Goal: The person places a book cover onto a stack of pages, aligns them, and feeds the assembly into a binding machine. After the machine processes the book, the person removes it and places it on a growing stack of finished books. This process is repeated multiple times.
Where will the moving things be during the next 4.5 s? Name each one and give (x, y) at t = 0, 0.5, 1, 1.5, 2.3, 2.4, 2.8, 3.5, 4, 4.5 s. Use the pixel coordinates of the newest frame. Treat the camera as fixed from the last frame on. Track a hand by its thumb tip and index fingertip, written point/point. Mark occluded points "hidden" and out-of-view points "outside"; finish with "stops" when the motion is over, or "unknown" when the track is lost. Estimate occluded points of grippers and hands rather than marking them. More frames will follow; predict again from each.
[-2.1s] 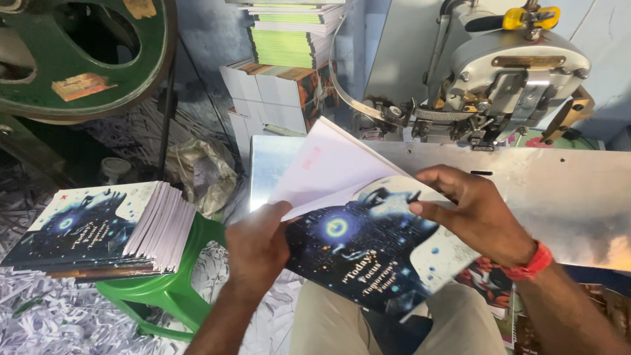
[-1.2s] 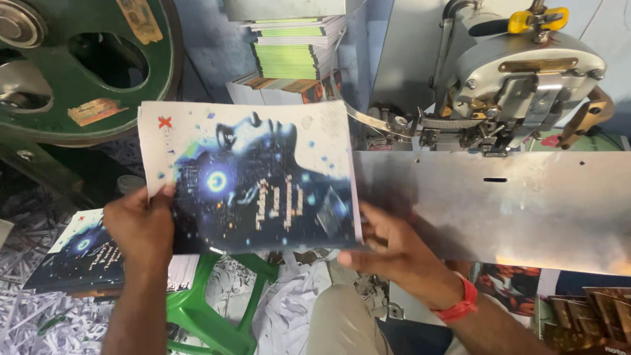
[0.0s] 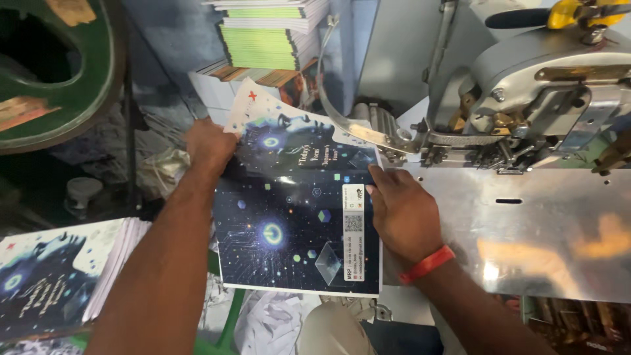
dark blue and white space-themed notebook: (296, 202) (302, 211) (305, 224) (307, 221) (306, 222) (306, 222) (309, 221) (312, 221) (316, 219) (317, 219)
left hand: (239, 134)/(229, 127) (257, 139)/(245, 132) (241, 135)/(243, 136) (239, 165)/(230, 160) (236, 165)/(226, 160) (235, 165)/(226, 160) (233, 166)/(223, 161) (231, 157)/(225, 158) (277, 168)/(280, 157) (278, 170)/(281, 158)
right hand: (372, 188)/(373, 166) (336, 204)/(346, 155) (339, 206)/(346, 160) (340, 199)/(349, 154) (334, 200)/(343, 157) (334, 199)/(342, 157) (383, 201)/(389, 180) (395, 190)/(399, 167) (404, 195)/(407, 172) (392, 258)/(401, 242)

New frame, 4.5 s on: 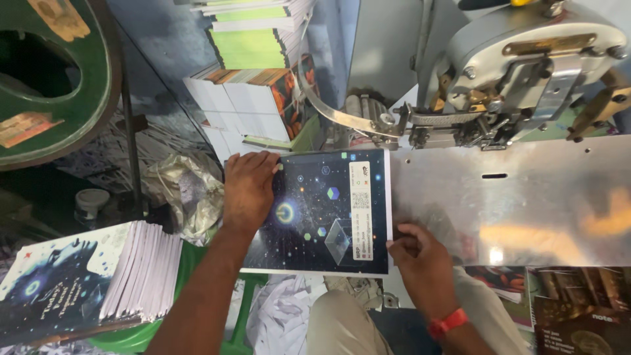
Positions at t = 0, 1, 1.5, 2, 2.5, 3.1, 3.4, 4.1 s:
dark blue and white space-themed notebook: (315, 212) (366, 208) (411, 208) (427, 209) (434, 210) (431, 208) (443, 209) (484, 207)
left hand: (275, 167)/(277, 155) (328, 166)/(329, 149) (381, 168)/(376, 144) (396, 169)/(391, 145) (403, 167)/(398, 145) (401, 168)/(396, 147) (356, 152)/(357, 144) (392, 154)/(386, 144)
right hand: (390, 246)/(399, 230) (442, 209)/(446, 208) (493, 209)/(496, 208) (530, 167)/(530, 159) (513, 147)/(508, 136) (514, 148)/(505, 136) (525, 145)/(516, 133) (572, 140)/(570, 132)

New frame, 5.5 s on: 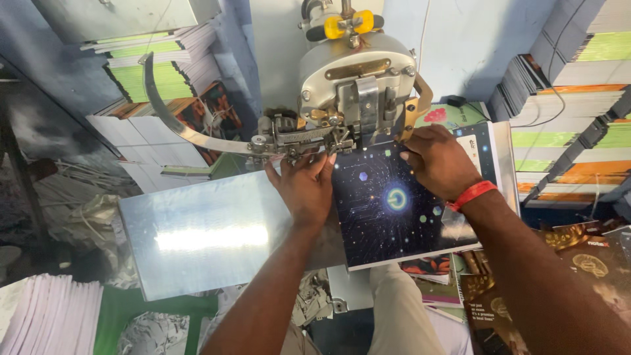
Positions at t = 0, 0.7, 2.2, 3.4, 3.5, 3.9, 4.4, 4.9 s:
dark blue and white space-themed notebook: (418, 195) (421, 198) outside hidden hidden hidden hidden hidden
left hand: (332, 159)/(326, 154) (335, 160)/(328, 154) (604, 260)/(602, 227) outside outside outside (613, 289)/(592, 222) (379, 231)/(368, 192)
right hand: (404, 156)/(409, 151) (403, 163)/(410, 144) outside outside outside outside (622, 303)/outside (408, 236)/(419, 193)

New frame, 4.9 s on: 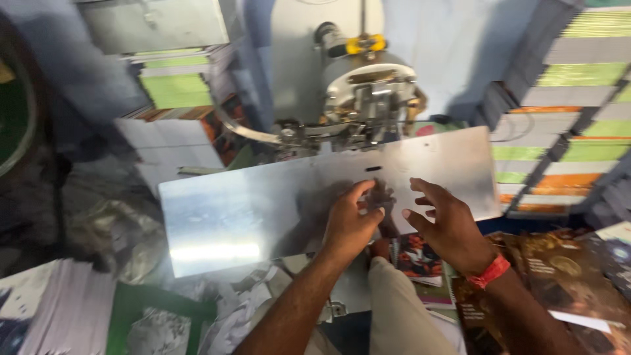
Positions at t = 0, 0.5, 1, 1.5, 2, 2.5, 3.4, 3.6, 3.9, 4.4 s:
dark blue and white space-themed notebook: (18, 301) (18, 301) (18, 301) (18, 301) outside outside (165, 200) (229, 196) (255, 208) (286, 215)
left hand: (382, 212)/(372, 182) (277, 207)/(263, 184) (173, 249)/(153, 231) outside outside outside (218, 292)/(210, 276) (262, 279)/(261, 280) (245, 240)/(240, 216) (256, 233)/(254, 214)
right hand: (405, 214)/(413, 181) (318, 210)/(321, 180) (245, 227)/(243, 196) (226, 243)/(222, 213) (233, 238)/(231, 210) (235, 236)/(234, 211) (215, 181)/(227, 169) (260, 191)/(271, 165) (293, 203)/(302, 182) (315, 210)/(318, 190)

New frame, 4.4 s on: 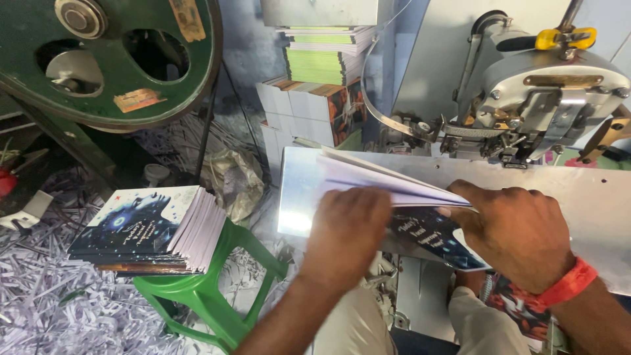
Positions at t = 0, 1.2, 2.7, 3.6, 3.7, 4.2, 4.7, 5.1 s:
dark blue and white space-themed notebook: (409, 209) (283, 180) (349, 201) (358, 201) (357, 200) (356, 201) (352, 198) (350, 196)
left hand: (377, 217)/(380, 198) (210, 179)/(210, 171) (287, 152)/(283, 147) (292, 160)/(294, 144) (292, 161)/(294, 144) (292, 162)/(291, 145) (290, 152)/(285, 135) (344, 160)/(344, 146)
right hand: (444, 214)/(452, 194) (390, 247)/(368, 220) (416, 164)/(417, 165) (421, 181)/(435, 156) (424, 178)/(436, 163) (437, 181)/(445, 167) (439, 181)/(447, 162) (442, 181)/(450, 163)

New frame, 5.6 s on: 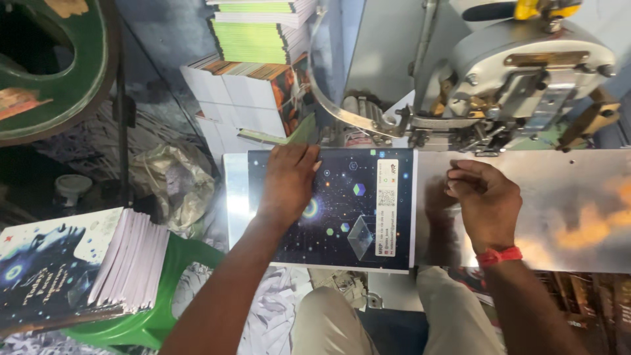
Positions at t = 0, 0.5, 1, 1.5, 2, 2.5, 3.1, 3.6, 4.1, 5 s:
dark blue and white space-themed notebook: (333, 207) (410, 209) (447, 208) (456, 209) (473, 212) (503, 211) (525, 211) (539, 212) (551, 217) (575, 197)
left hand: (317, 165)/(318, 150) (397, 167)/(397, 146) (435, 164)/(437, 142) (444, 166)/(447, 141) (399, 152)/(397, 144) (413, 153)/(412, 141) (433, 154)/(434, 144) (456, 164)/(448, 148) (466, 176)/(458, 157) (526, 196)/(502, 198)
right hand: (458, 180)/(459, 164) (531, 167)/(534, 153) (530, 156)/(531, 143) (540, 159)/(538, 144) (548, 158)/(545, 145) (586, 155)/(584, 144) (609, 156)/(608, 145) (535, 168)/(534, 144) (544, 176)/(536, 154) (579, 180)/(607, 174)

